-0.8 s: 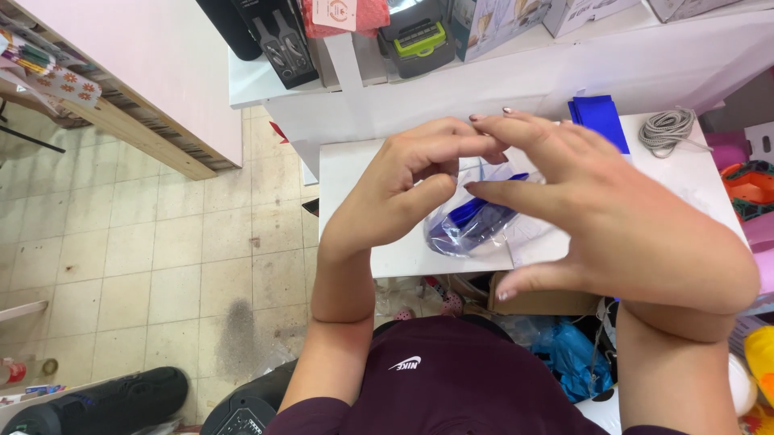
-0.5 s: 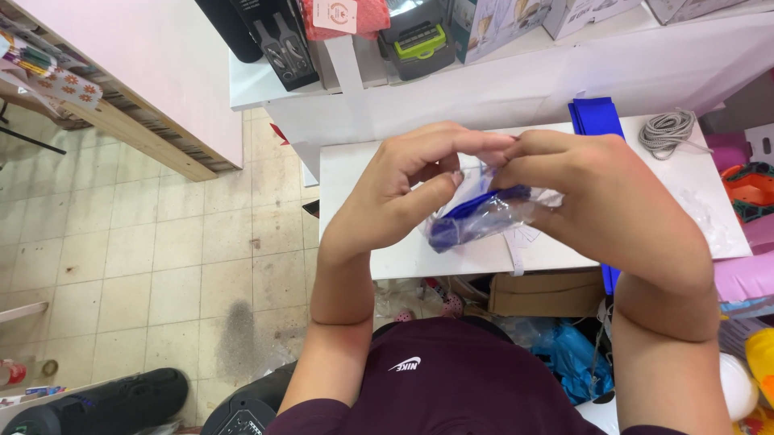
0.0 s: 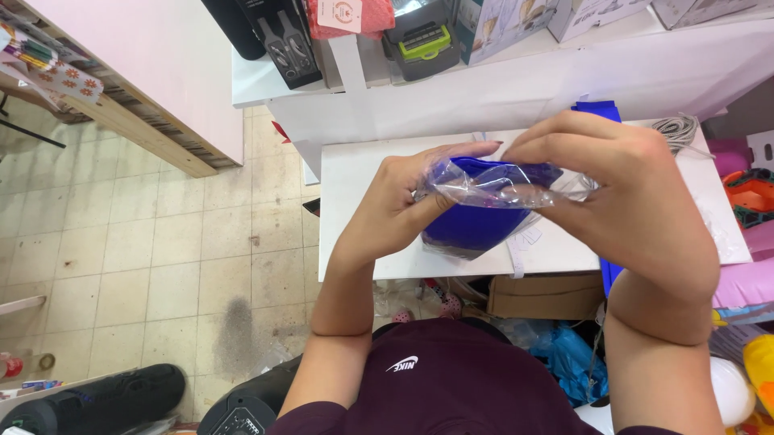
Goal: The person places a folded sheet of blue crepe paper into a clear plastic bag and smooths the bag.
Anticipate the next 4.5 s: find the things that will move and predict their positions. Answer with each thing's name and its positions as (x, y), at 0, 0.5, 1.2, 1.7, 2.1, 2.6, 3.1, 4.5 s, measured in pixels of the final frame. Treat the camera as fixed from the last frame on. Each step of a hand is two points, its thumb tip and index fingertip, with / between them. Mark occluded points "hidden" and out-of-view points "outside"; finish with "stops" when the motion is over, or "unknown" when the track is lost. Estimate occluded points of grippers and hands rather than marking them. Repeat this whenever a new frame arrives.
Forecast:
folded blue crepe paper: (481, 205) (474, 215) (475, 197) (480, 224) (482, 238) (480, 215) (476, 217) (462, 204)
clear plastic bag: (490, 198) (485, 203) (477, 210) (484, 240) (492, 260) (484, 242) (493, 243) (473, 215)
left hand: (466, 185)/(493, 148) (456, 187)/(484, 156) (467, 249)/(480, 146) (482, 262)/(514, 169) (470, 313)/(525, 177) (473, 293)/(511, 174) (470, 244)/(502, 177) (464, 215)/(505, 160)
right hand: (505, 184)/(507, 166) (511, 182)/(511, 177) (501, 191)/(509, 180) (510, 204)/(497, 210) (515, 221)/(497, 224) (512, 214)/(482, 203) (510, 207)/(488, 204) (517, 188)/(507, 187)

